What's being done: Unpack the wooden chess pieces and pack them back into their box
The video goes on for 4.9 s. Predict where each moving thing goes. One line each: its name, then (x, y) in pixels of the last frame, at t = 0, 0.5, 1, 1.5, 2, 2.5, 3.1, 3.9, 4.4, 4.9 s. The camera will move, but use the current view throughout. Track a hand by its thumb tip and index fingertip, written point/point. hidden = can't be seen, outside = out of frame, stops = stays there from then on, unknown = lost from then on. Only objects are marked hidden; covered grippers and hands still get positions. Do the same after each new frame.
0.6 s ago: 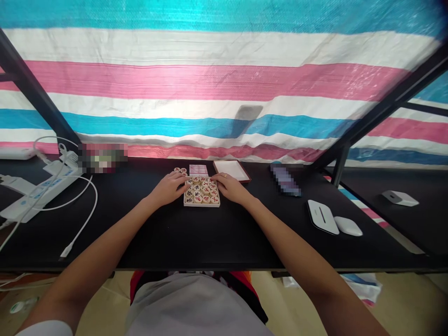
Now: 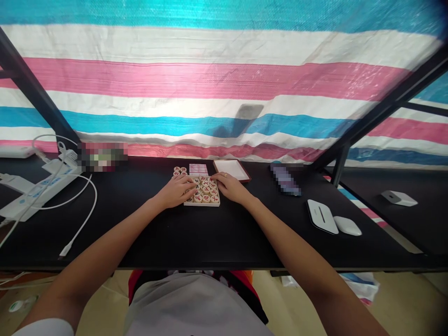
round wooden chess piece: hidden (190, 189) (177, 185) (175, 182) (175, 178) stops
round wooden chess piece: hidden hidden hidden hidden hidden (195, 196) (179, 188) (181, 186) hidden hidden
left hand: (196, 190)/(198, 187) (193, 189)/(194, 188) (180, 189)/(175, 188) (177, 187)/(171, 186) (195, 198)/(195, 194) (198, 201)/(198, 196) (178, 191)/(178, 190) (184, 188)/(179, 191) (193, 196)/(186, 200) (200, 202)/(205, 197)

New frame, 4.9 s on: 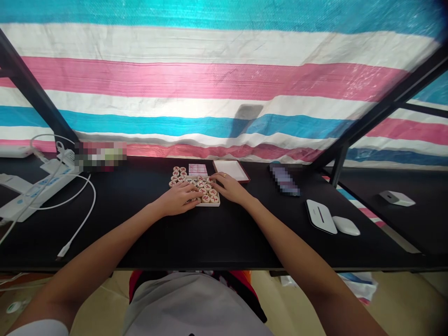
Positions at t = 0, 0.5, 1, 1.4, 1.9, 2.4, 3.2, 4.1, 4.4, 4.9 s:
round wooden chess piece: hidden hidden (194, 197) (176, 192) (172, 186) hidden hidden hidden hidden hidden
round wooden chess piece: hidden hidden hidden hidden hidden hidden (196, 193) (174, 191) (176, 195) (177, 192)
left hand: (198, 202)/(204, 197) (198, 199)/(197, 200) (197, 199)/(195, 198) (177, 194)/(174, 193) (174, 190)/(165, 196) (180, 190)/(171, 196) (199, 196)/(198, 192) (176, 194)/(173, 193) (177, 200)/(172, 198) (180, 198)/(171, 196)
right hand: (212, 184)/(207, 180) (212, 183)/(207, 180) (212, 184)/(207, 180) (212, 183)/(207, 180) (212, 183)/(207, 180) (213, 184)/(207, 177) (208, 194)/(205, 186) (215, 180)/(213, 180) stops

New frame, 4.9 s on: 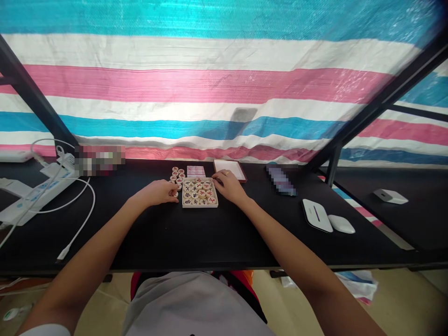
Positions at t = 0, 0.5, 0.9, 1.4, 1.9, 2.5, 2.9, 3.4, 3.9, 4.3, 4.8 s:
round wooden chess piece: hidden hidden hidden hidden hidden hidden hidden hidden (195, 195) (193, 195) (178, 196)
left hand: (178, 199)/(170, 198) (179, 196)/(174, 196) (177, 192)/(176, 194) (187, 201)/(176, 204) (193, 209)/(181, 207) (193, 207)/(185, 205) (193, 205)/(185, 203) (192, 202)/(185, 202) (195, 200)/(190, 197) (196, 202)/(195, 197) (178, 201)/(175, 198)
right hand: (214, 180)/(211, 179) (213, 180)/(212, 180) (208, 186)/(207, 180) (208, 185)/(205, 184) (216, 187)/(203, 184) (208, 185)/(206, 184) (208, 186)/(206, 182) (210, 188)/(207, 181) (200, 198)/(196, 192) (196, 200)/(197, 200) (204, 192)/(201, 188)

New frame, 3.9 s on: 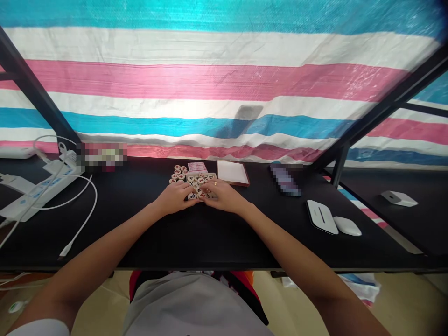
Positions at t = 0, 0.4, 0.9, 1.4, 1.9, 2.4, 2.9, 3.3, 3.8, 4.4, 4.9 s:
round wooden chess piece: (198, 194) (196, 194) (181, 195) (183, 194) (183, 190) (183, 189) (183, 189) (183, 189) (184, 188) hidden hidden
left hand: (198, 199)/(193, 196) (199, 201)/(197, 195) (181, 200)/(177, 196) (185, 199)/(174, 198) (183, 194)/(174, 197) (179, 191)/(166, 195) (186, 192)/(167, 195) (185, 190)/(167, 196) (183, 190)/(168, 196) (185, 187)/(171, 194) (182, 192)/(170, 200)
right hand: (203, 197)/(199, 191) (199, 199)/(200, 199) (207, 191)/(204, 186) (209, 188)/(206, 180) stops

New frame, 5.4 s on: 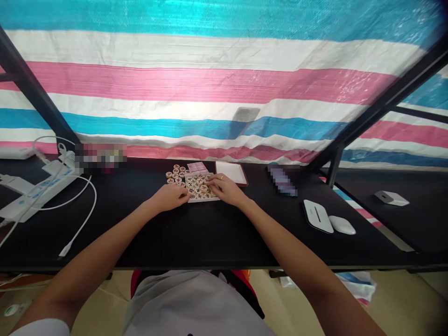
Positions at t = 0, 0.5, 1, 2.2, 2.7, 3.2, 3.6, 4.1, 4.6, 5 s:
round wooden chess piece: hidden hidden (194, 196) (179, 193) (179, 188) hidden hidden hidden hidden hidden
left hand: (191, 195)/(181, 202) (193, 196)/(192, 194) (197, 200)/(201, 197) (181, 197)/(174, 195) (180, 192)/(174, 193) (182, 193)/(178, 191) (196, 201)/(193, 200) stops
right hand: (210, 186)/(206, 187) (207, 193)/(199, 194) (213, 182)/(208, 182) stops

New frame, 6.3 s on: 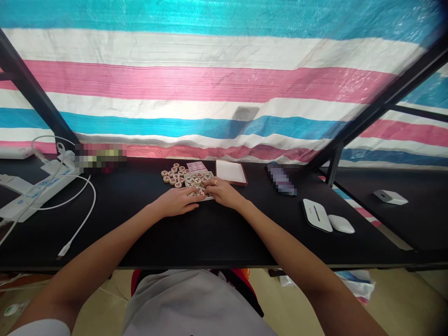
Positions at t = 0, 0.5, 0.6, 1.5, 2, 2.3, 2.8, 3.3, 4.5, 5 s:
round wooden chess piece: (201, 191) (199, 193) (200, 193) (196, 195) (186, 193) (182, 195) (181, 189) hidden hidden hidden
left hand: (197, 205)/(204, 199) (198, 208)/(204, 200) (198, 208)/(205, 200) (196, 199)/(199, 195) (190, 195)/(186, 193) (184, 199)/(181, 197) (183, 191)/(180, 195) (183, 196)/(182, 189) (190, 194)/(185, 194) (190, 194)/(187, 196)
right hand: (212, 190)/(204, 197) (212, 191)/(203, 196) (212, 191)/(203, 196) (215, 185)/(208, 187) (215, 185)/(208, 188) (215, 185)/(208, 188) (215, 185)/(208, 188) (215, 185)/(208, 188) (213, 186)/(203, 179) (211, 186)/(207, 183)

